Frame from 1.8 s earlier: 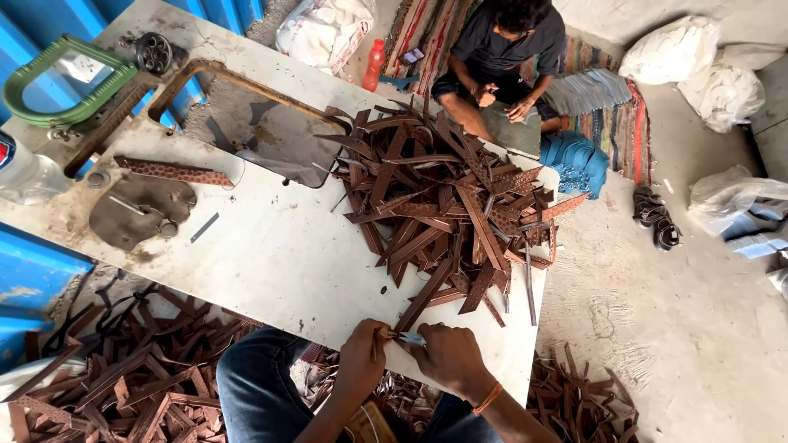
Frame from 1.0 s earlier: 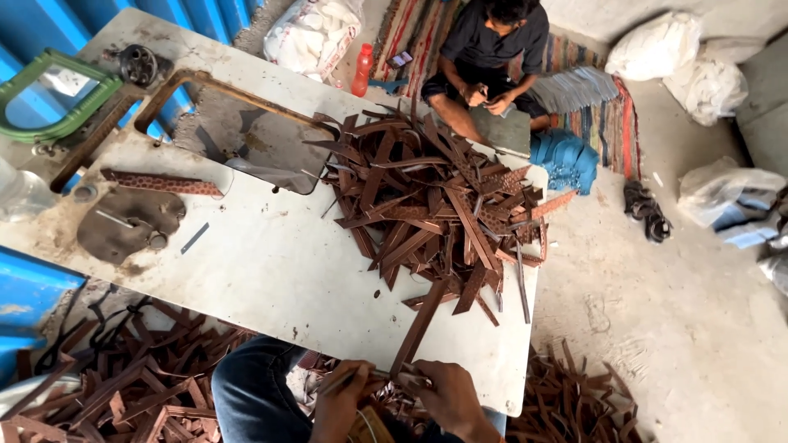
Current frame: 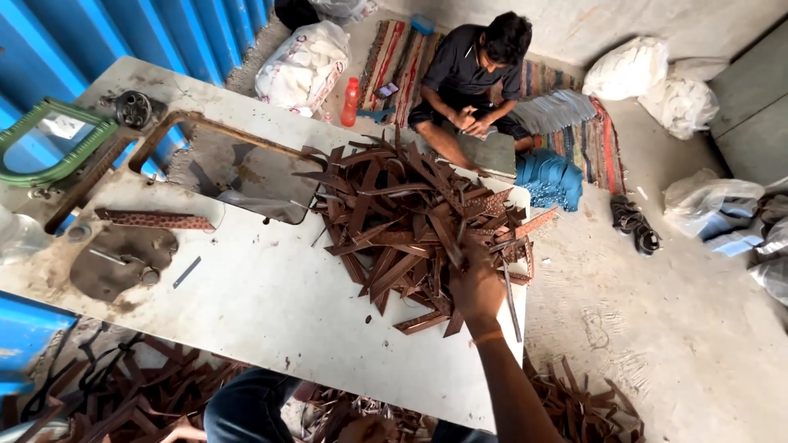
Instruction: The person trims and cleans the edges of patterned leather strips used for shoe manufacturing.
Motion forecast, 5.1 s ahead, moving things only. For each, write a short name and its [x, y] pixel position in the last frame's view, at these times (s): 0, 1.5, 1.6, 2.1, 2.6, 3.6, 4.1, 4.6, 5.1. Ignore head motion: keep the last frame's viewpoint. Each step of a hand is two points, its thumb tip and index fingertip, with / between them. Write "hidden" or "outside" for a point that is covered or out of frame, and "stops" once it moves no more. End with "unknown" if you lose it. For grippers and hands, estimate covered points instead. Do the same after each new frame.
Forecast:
small metal thread snips: hidden [431, 375] [425, 370] [414, 366] [413, 368] [403, 359] [406, 360] stops
right hand: [457, 265]/[470, 255] [429, 375]/[428, 367] [419, 374]/[424, 360] [397, 371]/[406, 364] [406, 377]/[418, 370] [401, 363]/[415, 368] [402, 364]/[412, 365] [397, 365]/[411, 374] [400, 369]/[416, 374]

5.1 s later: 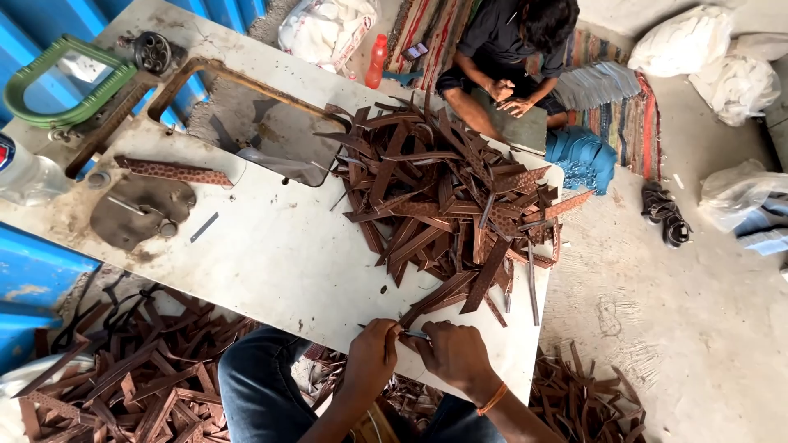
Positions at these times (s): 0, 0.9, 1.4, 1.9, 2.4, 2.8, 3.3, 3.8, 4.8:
small metal thread snips: [417, 336] [417, 338] [412, 332] [412, 337] [413, 337] [408, 332] [407, 335] [404, 335] [413, 368]
brown V-shaped leather strap: [417, 310] [416, 314] [417, 308] [415, 311] [415, 313] [413, 310] [414, 313] [414, 313] [411, 334]
left hand: [394, 331]/[394, 329] [394, 334]/[392, 334] [398, 337]/[393, 336] [392, 333]/[388, 332] [384, 328]/[383, 329] [379, 324]/[382, 327] [380, 323]/[381, 328] [380, 325]/[378, 326] [363, 340]/[369, 337]
right hand: [413, 340]/[428, 346] [412, 340]/[424, 342] [407, 339]/[424, 349] [406, 342]/[422, 351] [408, 342]/[419, 342] [407, 338]/[415, 341] [402, 343]/[413, 342] [399, 340]/[407, 342] [409, 372]/[411, 363]

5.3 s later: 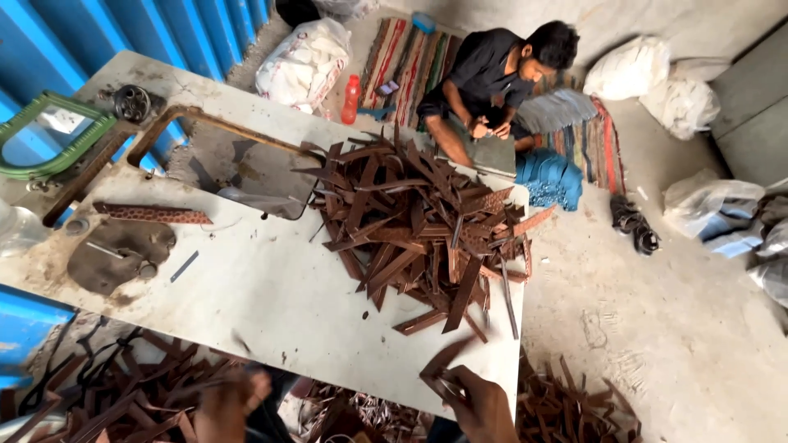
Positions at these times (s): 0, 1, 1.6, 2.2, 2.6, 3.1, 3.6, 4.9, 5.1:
small metal thread snips: [451, 388] hidden [440, 383] [414, 374] [415, 367] [416, 358] [445, 359] [540, 357] [559, 357]
brown V-shaped leather strap: hidden [514, 307] [377, 347] [388, 320] [390, 319] [393, 321] [422, 331] hidden hidden
brown V-shaped leather strap: hidden hidden hidden hidden hidden hidden hidden [478, 320] [527, 333]
left hand: [283, 384]/[286, 378] [378, 381]/[379, 379] [329, 345]/[346, 359] [367, 349]/[365, 340] [379, 358]/[374, 343] [378, 352]/[379, 345] [333, 354]/[337, 359] [398, 402]/[401, 403] unknown
right hand: [444, 385]/[443, 375] [531, 333]/[523, 331] [433, 360]/[432, 356] [406, 372]/[402, 354] [394, 336]/[405, 331] [406, 356]/[413, 346] [430, 359]/[440, 359] [491, 317]/[491, 333] [526, 353]/[521, 340]

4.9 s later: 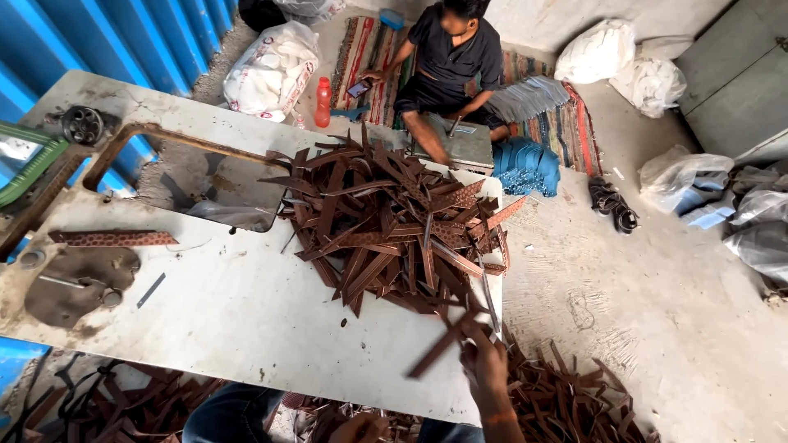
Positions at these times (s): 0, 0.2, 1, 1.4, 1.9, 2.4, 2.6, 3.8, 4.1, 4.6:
small metal thread snips: [515, 367] [533, 365] [406, 363] [404, 358] [406, 371] [383, 376] [382, 378] [380, 373] stops
brown V-shaped leather strap: [453, 332] [501, 343] [357, 346] [364, 341] stops
right hand: [466, 328]/[467, 345] [500, 364]/[495, 351] [386, 364]/[388, 350] [391, 369]/[398, 364] [386, 377]/[392, 361] [383, 383]/[388, 375] [381, 383]/[386, 376] [384, 375]/[389, 375] [383, 377]/[385, 374] [378, 378]/[387, 377]

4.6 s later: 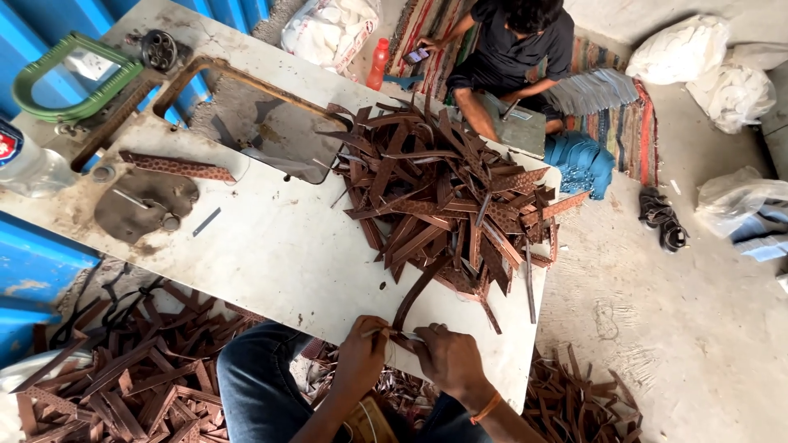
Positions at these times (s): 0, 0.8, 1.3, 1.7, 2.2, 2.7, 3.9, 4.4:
small metal thread snips: [412, 338] [407, 333] [409, 339] [415, 340] [440, 359] hidden [452, 347] [447, 355]
brown V-shaped leather strap: [403, 313] [405, 312] [408, 313] [404, 322] [443, 331] hidden hidden hidden
brown V-shaped leather strap: hidden hidden hidden hidden hidden hidden [386, 353] [397, 323]
left hand: [384, 334]/[384, 335] [389, 339]/[386, 338] [385, 335]/[385, 332] [372, 328]/[376, 331] [291, 354]/[295, 343] unknown
right hand: [410, 344]/[418, 345] [405, 340]/[416, 340] [408, 347]/[417, 344] [413, 343]/[416, 345] [422, 363]/[425, 348] [357, 327]/[355, 325] [429, 347]/[429, 333] [437, 345]/[441, 323]

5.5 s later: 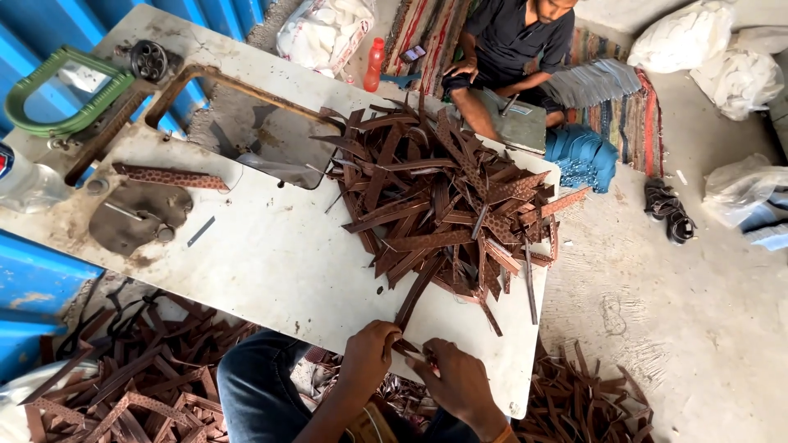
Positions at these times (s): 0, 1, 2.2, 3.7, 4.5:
small metal thread snips: [425, 359] [417, 347] [418, 345] [410, 338] [408, 339]
right hand: [408, 362]/[427, 357] [411, 350]/[427, 354] [411, 348]/[427, 351] stops

